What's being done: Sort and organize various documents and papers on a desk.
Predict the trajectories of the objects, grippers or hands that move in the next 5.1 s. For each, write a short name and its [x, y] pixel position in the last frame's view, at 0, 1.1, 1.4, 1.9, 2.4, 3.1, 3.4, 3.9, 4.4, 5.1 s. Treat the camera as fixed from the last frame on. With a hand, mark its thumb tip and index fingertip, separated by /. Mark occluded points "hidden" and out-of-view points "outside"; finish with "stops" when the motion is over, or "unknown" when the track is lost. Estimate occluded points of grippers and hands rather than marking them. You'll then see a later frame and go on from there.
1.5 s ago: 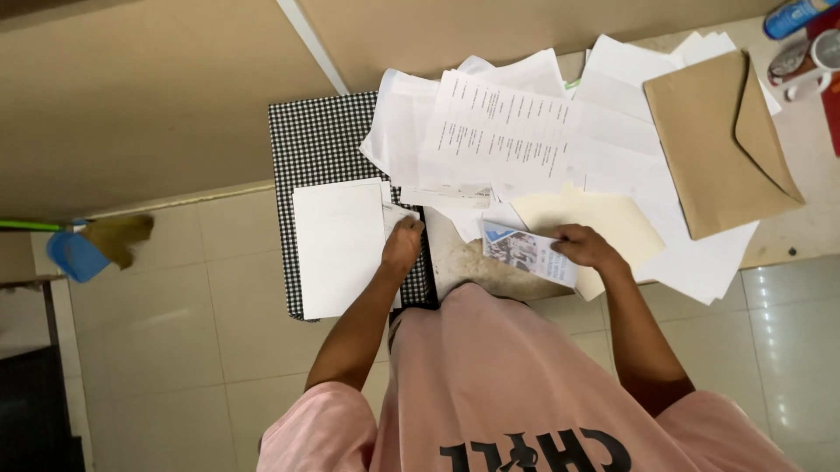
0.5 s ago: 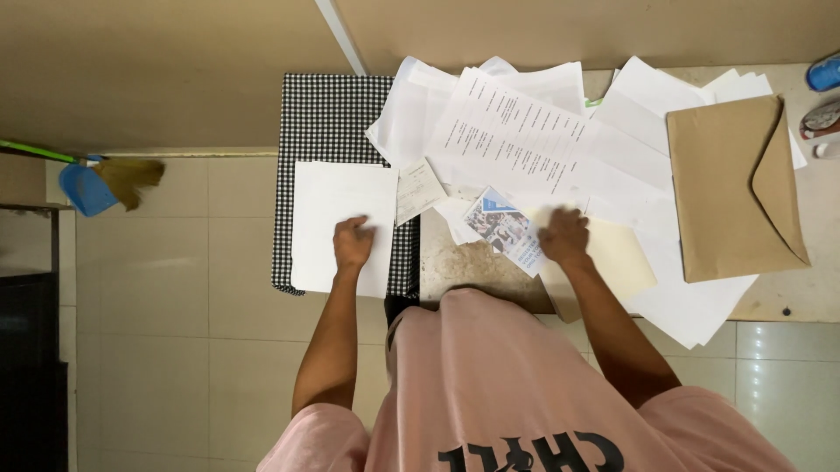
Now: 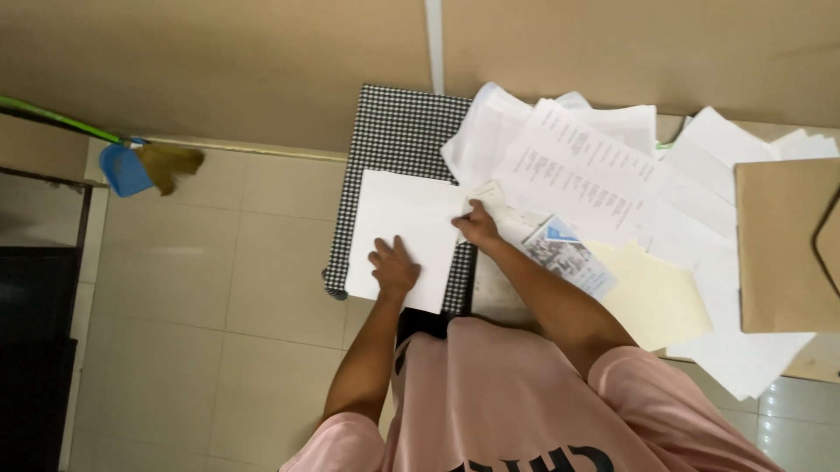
blue and white brochure: [568, 258] [568, 258] [568, 258] [568, 258] [568, 258] [569, 259] [561, 257] [555, 269] [497, 288] [503, 265]
left hand: [419, 270]/[395, 238] [374, 249]/[369, 236] [363, 246]/[349, 223] [367, 250]/[357, 224] [388, 247]/[380, 222] [494, 283]/[495, 267] [534, 275]/[525, 264] [537, 277]/[538, 265] [471, 275]/[469, 262] [509, 298]/[510, 267]
right hand: [451, 223]/[466, 203] [439, 228]/[457, 220] [431, 228]/[454, 217] [417, 242]/[453, 232] [455, 257]/[457, 254] [580, 282]/[610, 253] [583, 278]/[574, 267] [564, 323]/[548, 299] [570, 322]/[565, 307] [591, 311]/[628, 271]

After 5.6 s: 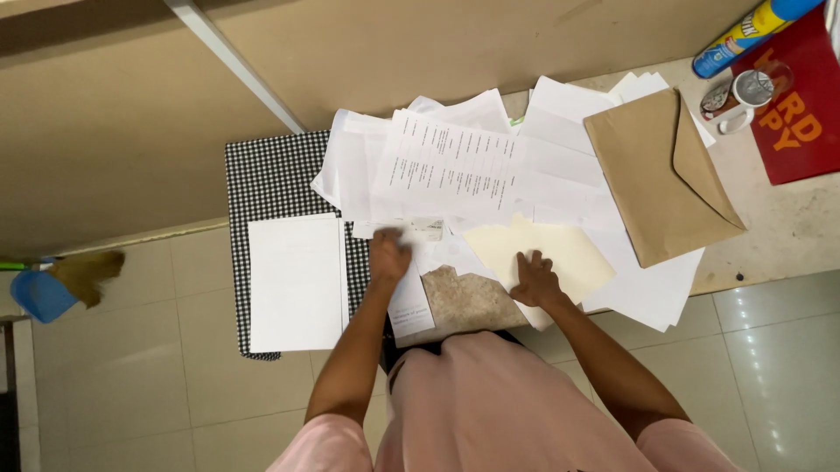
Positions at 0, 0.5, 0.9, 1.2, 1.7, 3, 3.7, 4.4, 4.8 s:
stack of blank white paper: [298, 283] [298, 283] [298, 283] [298, 283] [298, 283] [298, 283] [292, 211] hidden hidden
sheets with two printed text columns: [450, 165] [470, 164] [478, 167] [495, 246] [488, 254] [290, 293] [298, 279] stops
left hand: [406, 250]/[399, 236] [414, 189]/[384, 172] [413, 196]/[421, 197] [442, 297]/[451, 292] [428, 291]/[426, 272] [247, 297]/[249, 282] [260, 285]/[246, 262] [271, 313]/[257, 284] [276, 319]/[261, 290]
right hand: [514, 296]/[522, 253] [515, 298]/[523, 257] [513, 295]/[522, 257] [562, 234]/[519, 233] [521, 252]/[518, 244] [328, 294]/[322, 289] [331, 311]/[343, 289] stops

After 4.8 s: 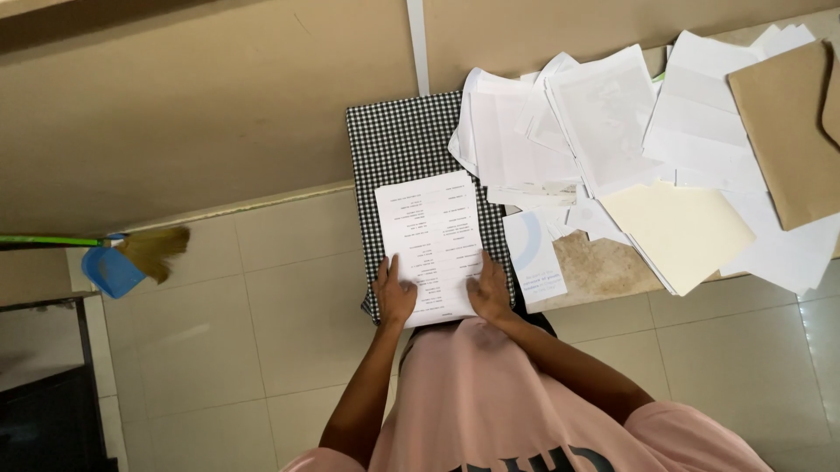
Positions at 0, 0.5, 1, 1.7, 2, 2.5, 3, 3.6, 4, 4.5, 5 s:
sheets with two printed text columns: [430, 249] [423, 240] [526, 288] [624, 215] [630, 262] [838, 195] outside outside outside stops
white sheets with faint gray picture: [605, 119] [605, 119] [605, 119] [605, 119] [605, 119] [605, 119] [605, 111] [579, 155] [565, 178] [616, 223] [625, 217]
left hand: [412, 285]/[394, 256] [406, 277]/[385, 262] [416, 287]/[391, 269] [418, 289]/[384, 259] [442, 273]/[430, 243] [546, 253]/[547, 240] [606, 188]/[584, 199] [535, 196]/[526, 198] [551, 159]/[559, 149] [606, 144]/[589, 128] [603, 210]/[585, 208]
right hand: [469, 280]/[486, 251] [535, 220]/[546, 198] [622, 245]/[617, 233] [669, 233]/[675, 219] [642, 287]/[643, 275] [718, 245]/[709, 224] [765, 247]/[748, 242] [753, 216]/[733, 205] [699, 192]/[699, 169] [647, 210]/[632, 200] [672, 184]/[667, 173]

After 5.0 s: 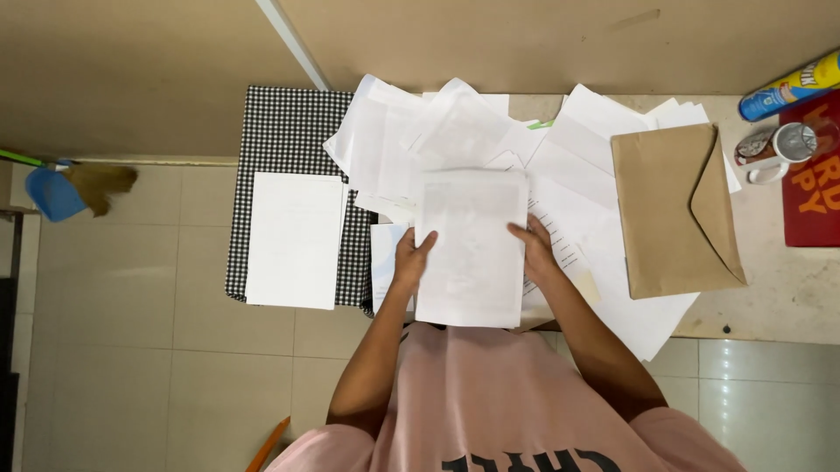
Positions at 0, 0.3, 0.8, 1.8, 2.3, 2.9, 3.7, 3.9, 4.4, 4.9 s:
white sheets with faint gray picture: [471, 248] [467, 258] [521, 263] [523, 258] [522, 261] hidden hidden hidden [506, 265] [502, 263]
white sheet with faint gray print: [462, 128] [462, 128] [473, 128] [475, 131] [458, 128] [470, 258] [493, 266] [506, 271] [524, 264] [513, 264]
white form with printed box: hidden hidden hidden hidden hidden hidden [417, 286] [417, 286] [417, 286] [416, 269]
left hand: [437, 235]/[433, 230] [443, 257]/[426, 241] [440, 165]/[413, 135] [426, 144]/[418, 139] [373, 124]/[372, 114] [418, 179]/[411, 182] [471, 199]/[467, 196] [480, 200]/[483, 195] [479, 220]/[466, 201] [405, 293]/[370, 267]
right hand: [508, 225]/[519, 215] [496, 251]/[505, 232] [547, 260]/[557, 245] [546, 255]/[553, 242] [548, 256]/[555, 243] [529, 254]/[531, 233] [547, 261]/[559, 258] [550, 256]/[559, 254] [537, 257]/[555, 246] [534, 261]/[558, 223]

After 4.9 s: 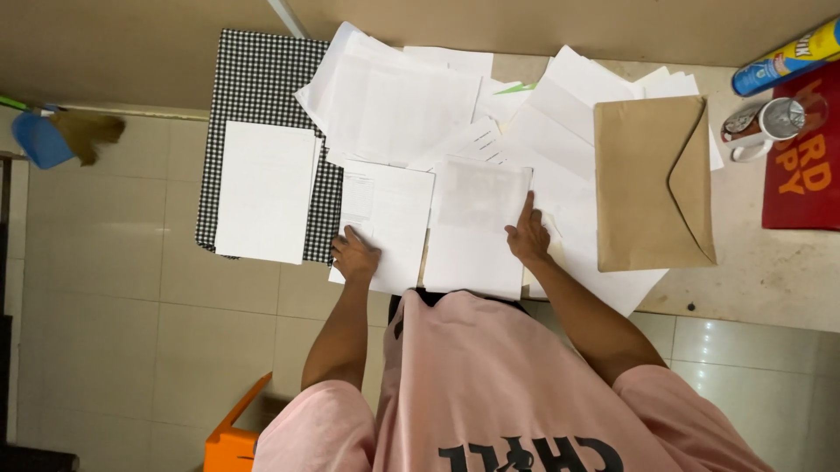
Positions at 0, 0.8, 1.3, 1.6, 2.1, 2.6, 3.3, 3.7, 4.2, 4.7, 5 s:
brown envelope: [654, 184] [654, 184] [654, 184] [654, 184] [654, 184] [654, 184] [654, 184] [654, 184] [654, 184] [646, 185] [531, 169]
white sheets with faint gray picture: [478, 231] [492, 233] [504, 240] hidden hidden hidden hidden hidden hidden hidden hidden
white sheet with faint gray print: [478, 227] [493, 230] [505, 237] hidden hidden hidden hidden hidden hidden hidden hidden
white form with printed box: [383, 227] [388, 231] [397, 188] [494, 238] [480, 234] [481, 210] [468, 205] [555, 237] [710, 325] [718, 312] [703, 288]
left hand: [377, 253]/[343, 226] [364, 254]/[347, 229] [355, 218]/[362, 188] [443, 243]/[446, 215] [452, 254]/[432, 223] [436, 215]/[429, 189] [429, 235]/[421, 217] [482, 242]/[481, 244] [592, 254]/[581, 236] [592, 222]/[589, 223] [480, 222]/[477, 222]
right hand: [507, 229]/[534, 192] [519, 235]/[540, 220] [525, 240]/[542, 225] [538, 222]/[534, 226] [510, 241]/[512, 238] [521, 231]/[515, 224] [496, 231]/[507, 218] [571, 264]/[581, 258] [729, 352]/[730, 349] [749, 332]/[747, 323] [736, 304]/[736, 296]

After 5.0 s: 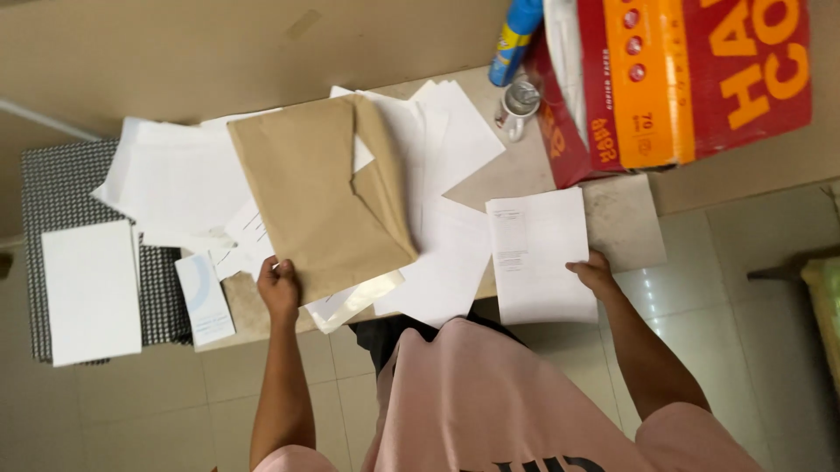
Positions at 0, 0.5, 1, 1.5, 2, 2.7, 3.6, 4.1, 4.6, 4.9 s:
stack of blank white paper: [92, 291] [92, 291] [92, 291] [92, 291] [92, 291] [92, 291] [92, 291] [65, 302] outside [24, 306]
brown envelope: [322, 197] [286, 217] [287, 219] [290, 224] [289, 226] [246, 244] [151, 254] [164, 304] [106, 304] [116, 307]
white form with printed box: [542, 257] [539, 247] [527, 240] [525, 240] [534, 242] [534, 242] [534, 242] [534, 242] [534, 242] hidden
left hand: [288, 258]/[290, 258] [310, 273]/[306, 262] [412, 298]/[411, 278] [382, 283]/[370, 253] [294, 291]/[260, 282] [221, 317]/[216, 306] [104, 344]/[109, 359] [78, 352]/[80, 344] outside [41, 360]/[50, 343]
right hand: [567, 264]/[569, 255] [565, 256]/[566, 240] [562, 246]/[568, 237] [542, 226]/[553, 215] [376, 256]/[380, 238] [291, 263]/[297, 250] [201, 287]/[208, 273] [211, 315]/[217, 302] [128, 312]/[137, 297] [113, 306]/[129, 292]

